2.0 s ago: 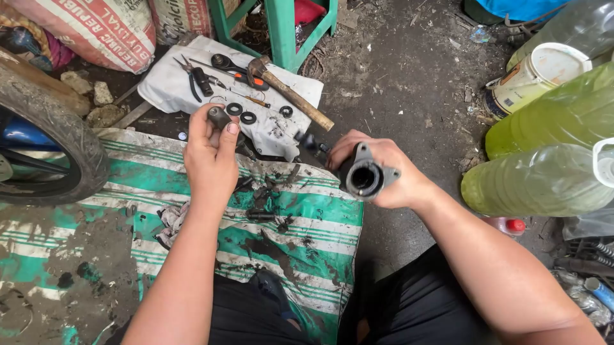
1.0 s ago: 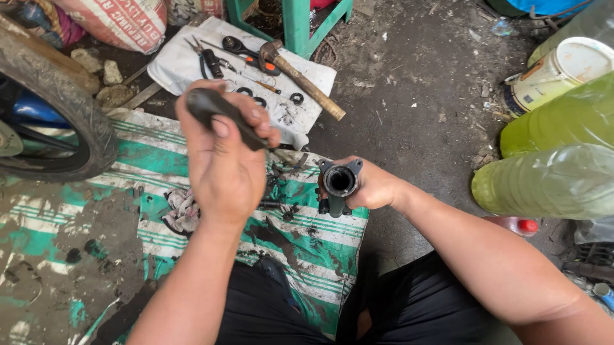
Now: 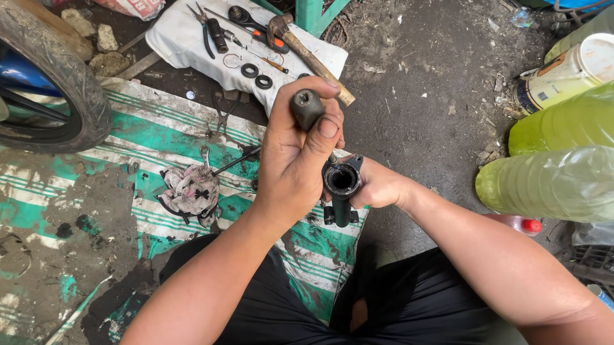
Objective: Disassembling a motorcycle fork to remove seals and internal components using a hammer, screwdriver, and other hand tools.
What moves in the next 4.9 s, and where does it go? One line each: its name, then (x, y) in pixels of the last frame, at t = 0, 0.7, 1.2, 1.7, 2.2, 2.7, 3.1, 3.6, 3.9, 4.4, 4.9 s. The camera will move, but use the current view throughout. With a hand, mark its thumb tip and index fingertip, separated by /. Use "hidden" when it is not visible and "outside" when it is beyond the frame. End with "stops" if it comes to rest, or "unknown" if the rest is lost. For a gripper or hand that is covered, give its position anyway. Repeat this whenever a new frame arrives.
black motorcycle fork outer tube: (342, 190) (337, 193) (335, 209) (336, 186) (337, 165) (337, 166) (336, 186) (335, 166) (343, 159) hidden hidden
large dark-handled screwdriver: (312, 117) (320, 122) (333, 157) (357, 145) (325, 112) (329, 111) (346, 136) (332, 121) (333, 120) (338, 128) (344, 112)
wooden-handled claw hammer: (308, 58) (308, 58) (308, 58) (308, 58) (308, 58) (308, 58) (308, 58) (308, 58) (308, 58) (300, 52) (327, 42)
left hand: (338, 123)/(333, 91) (346, 115)/(336, 121) (363, 145)/(350, 152) (384, 142)/(366, 145) (352, 100)/(343, 119) (354, 98)/(345, 119) (372, 124)/(359, 141) (361, 110)/(348, 129) (358, 110)/(346, 127) (365, 110)/(349, 134) (368, 102)/(355, 120)
right hand: (354, 204)/(333, 193) (347, 206)/(326, 195) (341, 202)/(326, 183) (340, 182)/(342, 179) (340, 184)/(333, 168) (338, 184)/(333, 169) (337, 181)/(330, 167) (339, 181)/(335, 167) (356, 156)/(346, 153) (316, 97)/(331, 79) (350, 85)/(355, 68)

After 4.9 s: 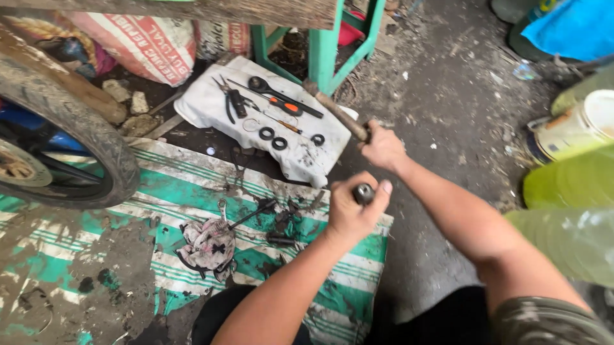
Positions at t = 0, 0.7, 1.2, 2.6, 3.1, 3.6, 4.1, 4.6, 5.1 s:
large dark-handled screwdriver: (363, 196) (375, 183) (378, 188) (375, 189) (378, 190) (376, 189) (373, 185) (371, 182) (366, 182)
wooden-handled claw hammer: (341, 114) outside (529, 336) outside outside (597, 268) outside (505, 245) (475, 250)
left hand: (387, 186)/(374, 203) (395, 179)/(384, 191) (401, 188)/(396, 189) (395, 186)/(380, 200) (397, 187)/(381, 201) (396, 185)/(380, 201) (394, 181)/(377, 195) (391, 178)/(376, 193) (391, 177)/(385, 187)
right hand: (362, 147)/(367, 130) (591, 295)/(607, 207) (527, 321)/(516, 235) (597, 293)/outside (604, 272)/outside (572, 281)/outside (574, 287)/outside (512, 279)/(519, 211) (492, 285)/(483, 216)

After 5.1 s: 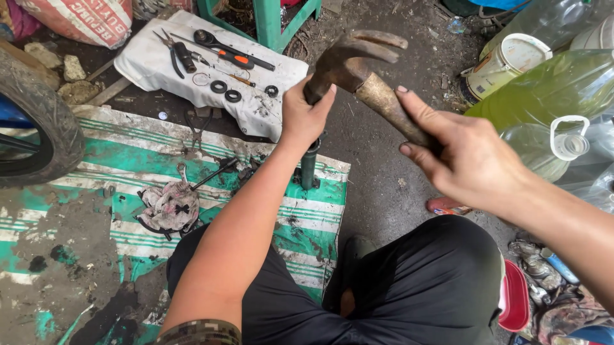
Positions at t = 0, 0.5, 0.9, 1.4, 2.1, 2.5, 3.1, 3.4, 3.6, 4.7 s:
black motorcycle fork outer tube: (310, 160) (310, 160) (309, 168) (295, 152) (288, 142) (304, 147) (322, 153) (326, 154) (326, 155) (336, 155)
large dark-handled screwdriver: (311, 97) (315, 94) (319, 105) (343, 169) (330, 149) (327, 114) (346, 114) (346, 108) (346, 106) (354, 102)
wooden-handled claw hammer: (391, 107) (412, 70) (401, 76) (297, 82) stops
left hand: (332, 89)/(328, 100) (334, 89)/(320, 105) (337, 97)/(324, 114) (367, 161)/(343, 166) (356, 143)/(337, 140) (346, 125)/(335, 116) (337, 160)/(323, 152) (335, 160)/(327, 147) (335, 161)/(327, 150) (348, 158)/(340, 151)
right hand: (413, 152)/(401, 90) (432, 130)/(431, 50) (405, 114)/(407, 61) (321, 104)/(314, 94) (298, 88)/(300, 75) (323, 133)/(312, 105) (348, 82)/(348, 107) (350, 67)/(353, 92) (348, 61)/(353, 90) (355, 58)/(353, 82)

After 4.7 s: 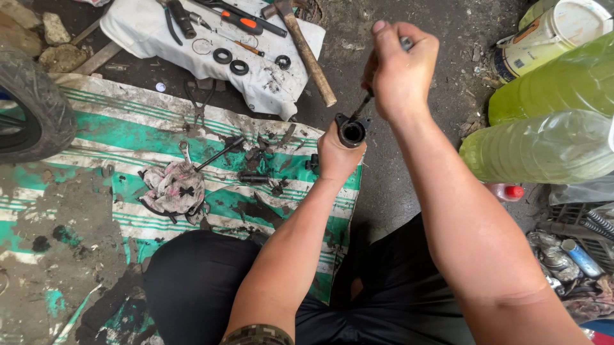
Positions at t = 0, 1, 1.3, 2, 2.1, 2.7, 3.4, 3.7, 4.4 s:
large dark-handled screwdriver: (375, 81) (399, 120) (391, 117) (377, 102) (379, 97) (382, 91) (370, 95) (379, 88) (375, 93)
right hand: (381, 24)/(376, 56) (432, 88)/(422, 114) (421, 88)/(412, 112) (380, 65)/(387, 98) (386, 53)/(393, 83) (395, 49)/(397, 74) (370, 63)/(387, 89) (385, 40)/(391, 75) (373, 54)/(384, 80)

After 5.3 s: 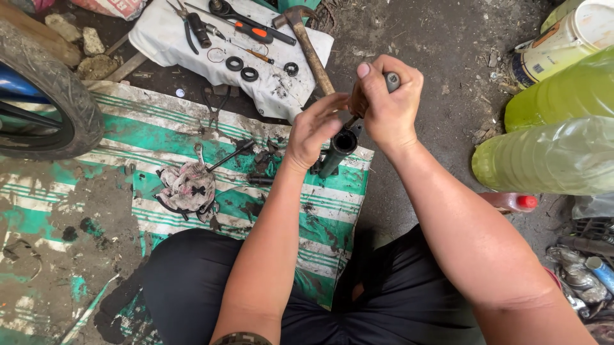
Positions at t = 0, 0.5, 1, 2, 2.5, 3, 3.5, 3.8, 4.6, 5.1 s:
large dark-handled screwdriver: (363, 105) (360, 101) (361, 99) (359, 90) (364, 90) (360, 92) (355, 92) (349, 91) stops
wooden-handled claw hammer: (310, 56) (310, 56) (310, 56) outside (555, 55) (558, 5) (536, 18) (480, 77) (509, 47) (458, 75)
left hand: (338, 127)/(346, 95) (361, 129)/(359, 108) (362, 119)/(361, 111) (362, 104)/(362, 111) (362, 110)/(365, 104) (359, 112)/(362, 106) (353, 112)/(357, 106) (350, 111)/(354, 105) (350, 110)/(354, 104) (349, 108)/(351, 99)
right hand: (360, 67)/(367, 95) (358, 64)/(363, 88) outside/(372, 6) (386, 60)/(401, 55) (546, 125)/(571, 6) (541, 91)/outside (519, 92)/outside (483, 128)/(482, 39) (507, 118)/(503, 13) (465, 122)/(461, 37)

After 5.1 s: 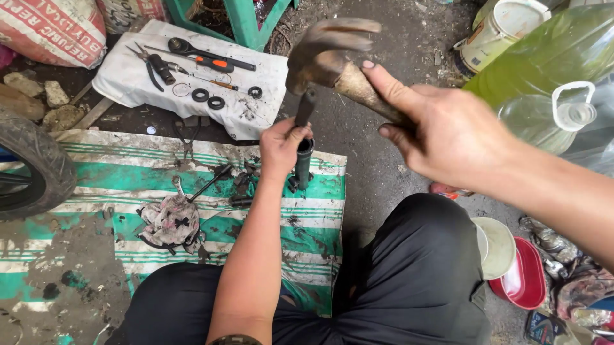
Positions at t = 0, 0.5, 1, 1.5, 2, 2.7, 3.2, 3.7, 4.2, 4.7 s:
wooden-handled claw hammer: (369, 93) (372, 101) (354, 119) (388, 91) (383, 106) (555, 103) (566, 115) (569, 126) (561, 139) (557, 128)
left hand: (308, 129)/(308, 121) (304, 128)/(308, 123) (311, 133)/(312, 127) (306, 132)/(307, 127) (308, 132)/(308, 122) (303, 132)/(305, 126) (297, 132)/(299, 126) (304, 136)/(305, 127) (300, 131)/(302, 131) (296, 130)/(295, 121)
right hand: (393, 129)/(371, 61) (398, 140)/(377, 73) (385, 149)/(357, 95) (418, 136)/(404, 61) (407, 145)/(384, 81) (503, 69)/(538, 3) (517, 77)/(532, 59) (550, 40)/(543, 36) (502, 95)/(515, 64) (511, 85)/(500, 80)

